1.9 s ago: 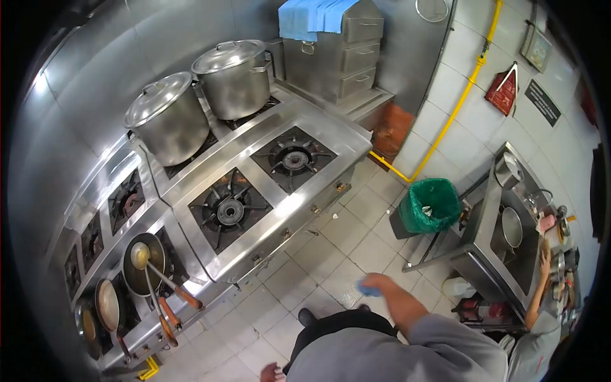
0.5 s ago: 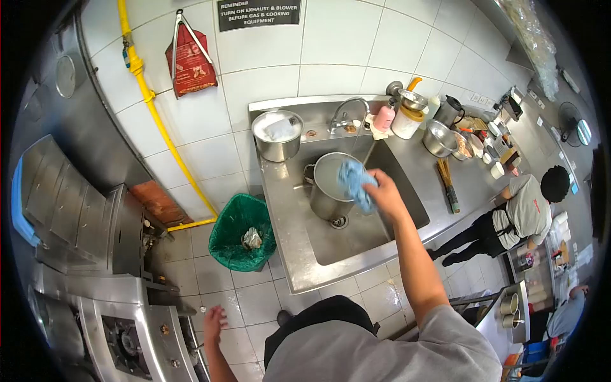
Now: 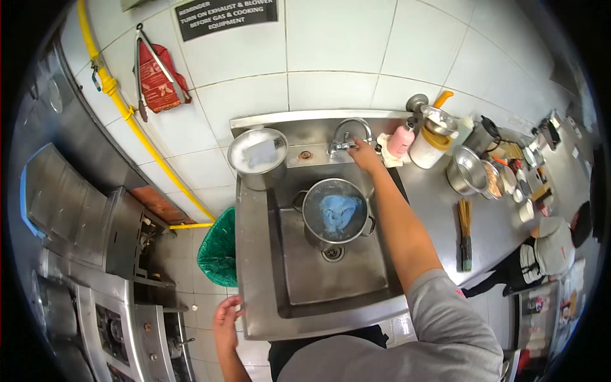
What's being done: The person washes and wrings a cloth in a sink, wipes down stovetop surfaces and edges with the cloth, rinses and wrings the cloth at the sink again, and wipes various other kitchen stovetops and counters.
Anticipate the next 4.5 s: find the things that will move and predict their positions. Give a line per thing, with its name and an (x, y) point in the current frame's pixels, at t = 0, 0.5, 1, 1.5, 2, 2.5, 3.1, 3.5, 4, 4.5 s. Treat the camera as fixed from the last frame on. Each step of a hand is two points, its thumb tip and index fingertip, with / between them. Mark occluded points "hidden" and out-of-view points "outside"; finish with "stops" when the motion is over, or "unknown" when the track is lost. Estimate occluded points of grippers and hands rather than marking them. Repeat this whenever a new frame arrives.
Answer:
blue cleaning cloth: (337, 212) (344, 202) (339, 205) (345, 219) (344, 203) (338, 228) (351, 209) (342, 215) (357, 172) (369, 189)
left hand: (232, 305)/(234, 297) (333, 243)/(333, 236) (344, 214)/(335, 215) (339, 205)/(342, 202) (326, 200)/(325, 197) (327, 214)/(335, 212) (332, 198)/(334, 197) (342, 219)/(336, 216) (334, 161)/(335, 161) (354, 172)/(359, 176)
right hand: (348, 148)/(352, 137) (347, 183)/(345, 178) (344, 217)/(343, 214) (347, 204)/(349, 205) (351, 188)/(348, 179) (341, 235)/(340, 227) (352, 192)/(354, 187) (347, 224)/(342, 212) (365, 179)/(360, 173) (373, 179)/(371, 179)

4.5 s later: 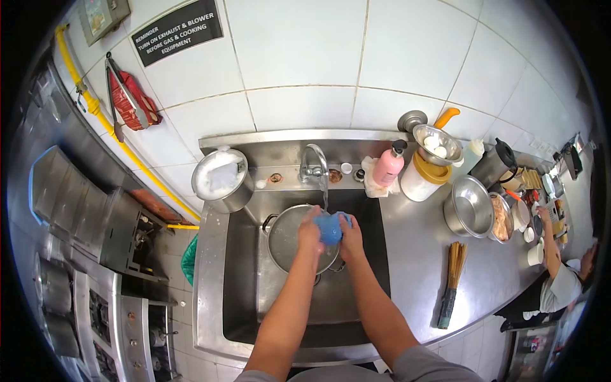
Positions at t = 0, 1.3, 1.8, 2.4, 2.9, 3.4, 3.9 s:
blue cleaning cloth: (329, 228) (325, 222) (318, 218) (331, 239) (306, 260) (219, 359) outside
chrome faucet handle: (316, 171) (316, 171) (316, 171) (316, 171) (316, 171) (328, 161) (313, 173)
left hand: (317, 206)/(325, 210) (336, 236)/(332, 230) (326, 220)/(329, 221) (345, 242)/(342, 231) (315, 271)/(307, 257) (222, 364)/(220, 352) outside
right hand: (340, 215)/(339, 214) (319, 205)/(315, 204) (317, 200)/(309, 194) (312, 220)/(307, 217) (311, 229)/(308, 236) (328, 159)/(331, 157) (319, 148)/(318, 144)

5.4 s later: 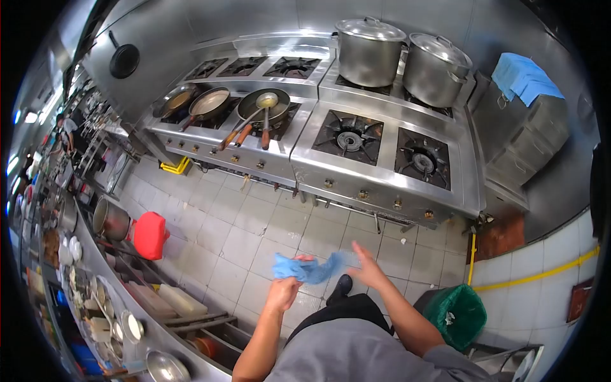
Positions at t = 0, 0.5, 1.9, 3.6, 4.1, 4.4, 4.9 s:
blue cleaning cloth: (305, 268) (314, 236) (311, 245) (417, 227) (433, 220) (436, 226) (414, 218)
left hand: (298, 280)/(302, 257) (289, 231)/(290, 239) (295, 217)/(297, 213) (271, 248)/(267, 253) (293, 259)/(286, 251) (289, 260)/(283, 251) unknown
right hand: (349, 269)/(356, 239) (329, 234)/(333, 238) (336, 268)/(345, 264) (413, 222)/(415, 220) (445, 220)/(445, 220) (433, 222)/(438, 224) (413, 219)/(419, 219)

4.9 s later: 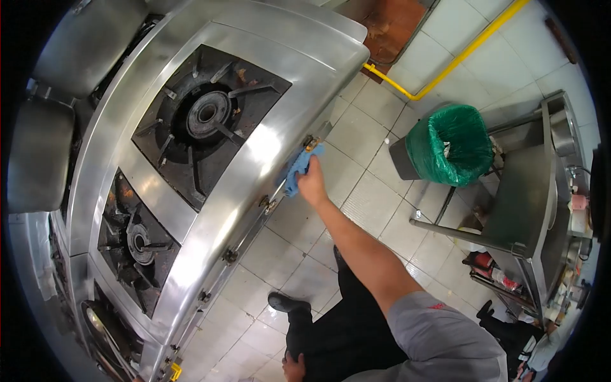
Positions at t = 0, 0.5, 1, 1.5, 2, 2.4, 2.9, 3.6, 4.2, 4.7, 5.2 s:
blue cleaning cloth: (301, 168) (333, 124) (270, 213) (269, 207) (256, 231) (240, 240) (222, 276) (249, 245) (219, 285) (209, 304) (207, 302)
right hand: (301, 171)/(306, 160) (341, 104)/(343, 97) (265, 223)/(265, 214) (275, 193)/(280, 182) (255, 240)/(258, 226) (240, 252)/(237, 240) (224, 279)/(225, 269) (245, 256)/(247, 245) (215, 290)/(218, 285) (212, 296)/(211, 291) (210, 293)/(208, 283)

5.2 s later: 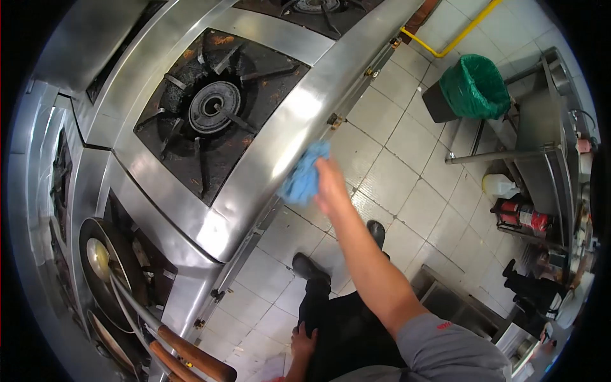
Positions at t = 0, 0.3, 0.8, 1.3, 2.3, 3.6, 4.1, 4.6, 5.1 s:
blue cleaning cloth: (304, 176) (310, 168) (279, 224) (283, 208) (318, 149) (462, 293) (433, 183) (380, 71) (410, 33)
left hand: (316, 328)/(301, 321) (308, 327)/(293, 319) (314, 333)/(300, 324) (314, 335)/(301, 326) (311, 330)/(297, 322) (335, 327)/(328, 323) (357, 308)/(350, 298) (341, 253)/(336, 245) (365, 240)/(356, 233)
right hand: (315, 155)/(309, 147) (302, 173)/(307, 165) (271, 234)/(276, 219) (302, 199)/(300, 175) (317, 155)/(325, 144) (474, 285)/(472, 280) (454, 171)/(438, 158) (383, 50)/(383, 51) (419, 22)/(417, 22)

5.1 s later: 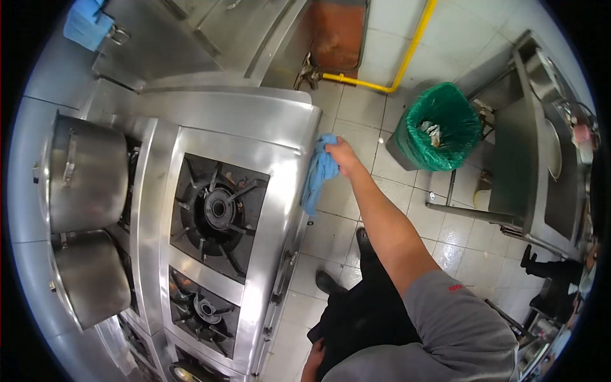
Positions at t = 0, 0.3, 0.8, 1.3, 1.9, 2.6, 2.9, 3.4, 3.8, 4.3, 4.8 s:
blue cleaning cloth: (320, 170) (319, 181) (289, 278) (274, 363) (434, 322) (357, 370) (284, 344) (268, 350) outside (253, 374) (323, 371)
left hand: (327, 343)/(324, 335) (343, 349)/(340, 343) (328, 361)/(326, 354) outside/(322, 376) (316, 380)/(310, 373) (305, 381)/(302, 376) outside outside outside outside outside
right hand: (327, 145)/(327, 140) (319, 176)/(319, 169) (291, 278)/(290, 269) (274, 365)/(268, 361) (427, 328)/(431, 316) (377, 373)/(373, 366) (284, 338)/(280, 328) (268, 350)/(265, 340) outside (245, 378)/(242, 376) (325, 365)/(323, 361)

